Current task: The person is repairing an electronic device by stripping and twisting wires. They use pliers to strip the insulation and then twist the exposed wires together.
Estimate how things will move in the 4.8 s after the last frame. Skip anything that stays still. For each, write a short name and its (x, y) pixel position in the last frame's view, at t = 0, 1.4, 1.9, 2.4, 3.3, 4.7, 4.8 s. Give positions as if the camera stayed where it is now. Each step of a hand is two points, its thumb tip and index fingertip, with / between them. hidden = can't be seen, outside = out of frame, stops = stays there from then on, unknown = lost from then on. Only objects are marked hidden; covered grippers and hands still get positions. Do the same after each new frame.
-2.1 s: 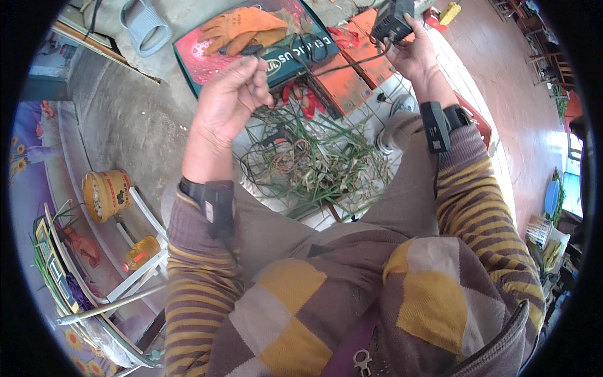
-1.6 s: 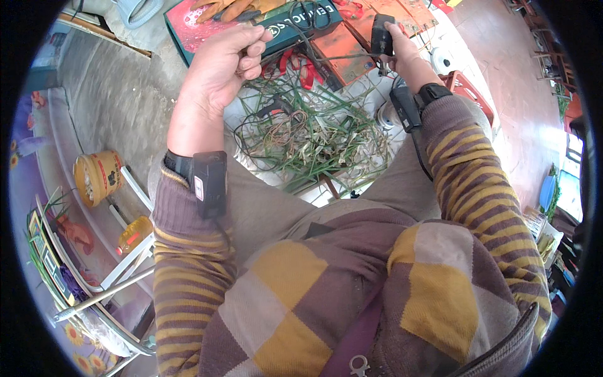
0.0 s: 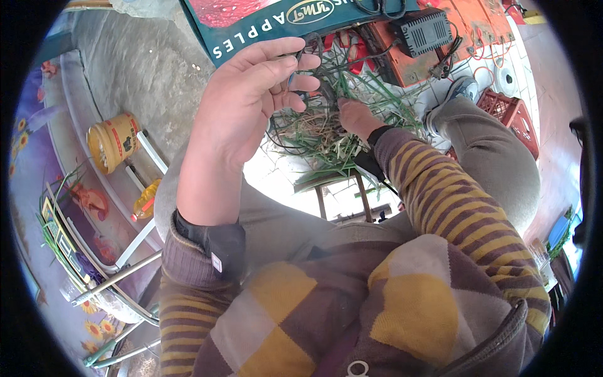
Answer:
bundle of pale orange wire: (325, 124) hidden hidden hidden (547, 314) hidden hidden
thin black wire: (296, 71) (395, 177) (395, 176) (383, 172) (316, 140) (340, 100) (359, 108)
left hand: (287, 59)/(300, 44) (413, 168)/(414, 153) (397, 163)/(406, 152) (393, 161)/(397, 159) (327, 104)/(326, 101) (267, 95)/(267, 48) (296, 100)/(291, 57)
right hand: (343, 112)/(343, 107) (535, 188)/(517, 184) (515, 190)/(494, 191) (486, 180)/(463, 166) (559, 202)/(554, 191) (394, 136)/(386, 138) (408, 149)/(395, 142)

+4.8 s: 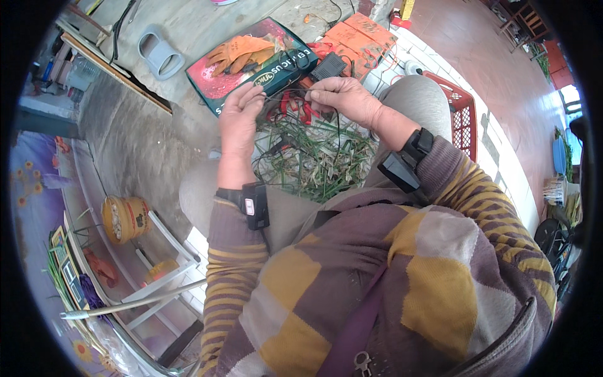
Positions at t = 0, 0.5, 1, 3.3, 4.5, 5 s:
thin black wire: (285, 91) (305, 93) (299, 54) (333, 45) (259, 96) (281, 77)
left hand: (260, 98)/(255, 85) (288, 108)/(291, 108) (252, 96)/(250, 96) (190, 111)/(201, 101) (190, 94)/(214, 84) (263, 105)/(265, 88)
right hand: (313, 95)/(309, 99) (329, 70)/(322, 76) (350, 31)/(355, 31) unknown

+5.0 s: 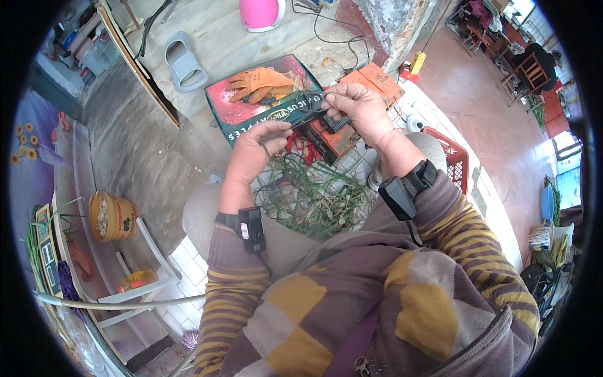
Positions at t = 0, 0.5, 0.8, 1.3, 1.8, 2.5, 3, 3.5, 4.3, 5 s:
thin black wire: (303, 119) (316, 116) (310, 123) (305, 122) (309, 133) (340, 101) (327, 72) (312, 79) (323, 126) (319, 128)
left hand: (281, 142)/(286, 126) (291, 135)/(303, 119) (287, 118)/(299, 113) (262, 117)/(276, 108) (244, 117)/(256, 114) (167, 142)/(176, 132) (208, 119)/(215, 117) (350, 151)/(336, 139) (296, 126)/(320, 113) (272, 115)/(285, 114)
right hand: (330, 97)/(325, 95) (333, 107)/(329, 102) (321, 128)/(319, 123) (328, 116)/(326, 126) (357, 86)/(361, 99) (475, 56)/(478, 66) outside/(452, 7) outside (341, 106)/(342, 114) (333, 128)/(339, 137)

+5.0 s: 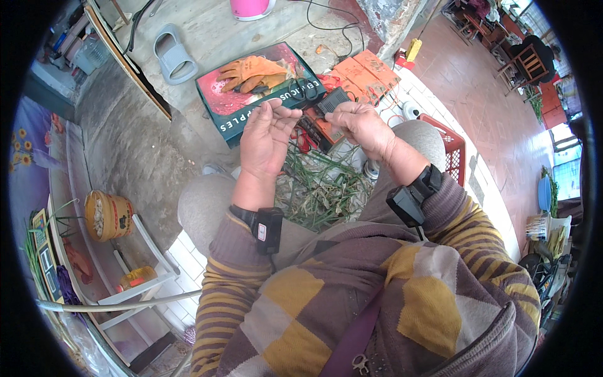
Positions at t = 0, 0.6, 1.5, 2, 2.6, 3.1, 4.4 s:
thin black wire: (313, 116) (304, 100) (339, 117) (335, 108) (310, 97) (270, 139) (209, 129)
left hand: (264, 104)/(277, 102) (181, 127)/(191, 121) (332, 132)/(334, 126) (294, 133)/(305, 132) (257, 116)/(268, 120) (222, 107)/(230, 109) (47, 130)/(57, 114)
right hand: (328, 115)/(334, 125) (405, 74)/(410, 81) (356, 72)/(361, 80) (382, 65)/(379, 71) (377, 63)/(361, 68) (294, 162)/(291, 161) (318, 123)/(310, 128)

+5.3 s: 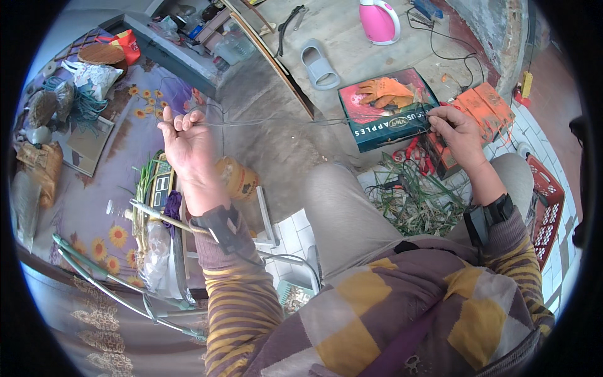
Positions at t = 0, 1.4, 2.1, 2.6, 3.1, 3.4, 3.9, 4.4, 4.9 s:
thin black wire: (306, 121) (404, 101) (433, 109) (431, 102) (397, 96) (386, 95) (395, 98) stops
left hand: (156, 125)/(167, 109) (328, 91)/(344, 87) (429, 125)/(431, 129) (409, 114)/(422, 135) (367, 95)/(380, 111) (367, 96)/(381, 112) (383, 103)/(399, 118) (388, 105)/(405, 120) (386, 104)/(403, 121)
right hand: (432, 121)/(429, 117) (441, 119)/(434, 113) (459, 98)/(449, 98) (460, 84)/(450, 83) (448, 132)/(447, 131) (418, 167)/(418, 149) (419, 153)/(422, 144) (425, 146)/(424, 157) (428, 152)/(427, 146)

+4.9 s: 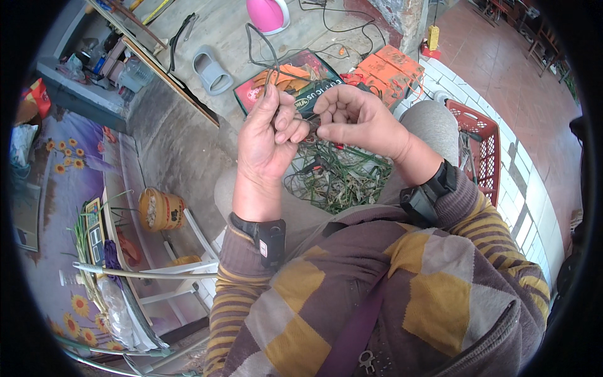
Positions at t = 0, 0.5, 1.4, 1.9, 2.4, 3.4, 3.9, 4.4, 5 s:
thin black wire: (276, 80) (282, 85) (272, 103) (269, 105) (273, 104) (273, 109) (270, 108) (277, 96) (284, 95)
left hand: (265, 88)/(285, 99) (286, 93)/(294, 97) (303, 106)/(305, 96) (298, 107)/(297, 97) (289, 104)/(287, 95) (308, 116)/(305, 103) (306, 114)/(297, 97) (310, 115)/(308, 96) (308, 116)/(304, 98)
right hand: (322, 123)/(322, 118) (324, 116)/(321, 112) (332, 105)/(330, 119) (326, 122)/(327, 115) (334, 121)/(330, 117) (335, 113)/(331, 108) (331, 111)/(327, 117) (329, 122)/(326, 129) (332, 121)/(334, 119)

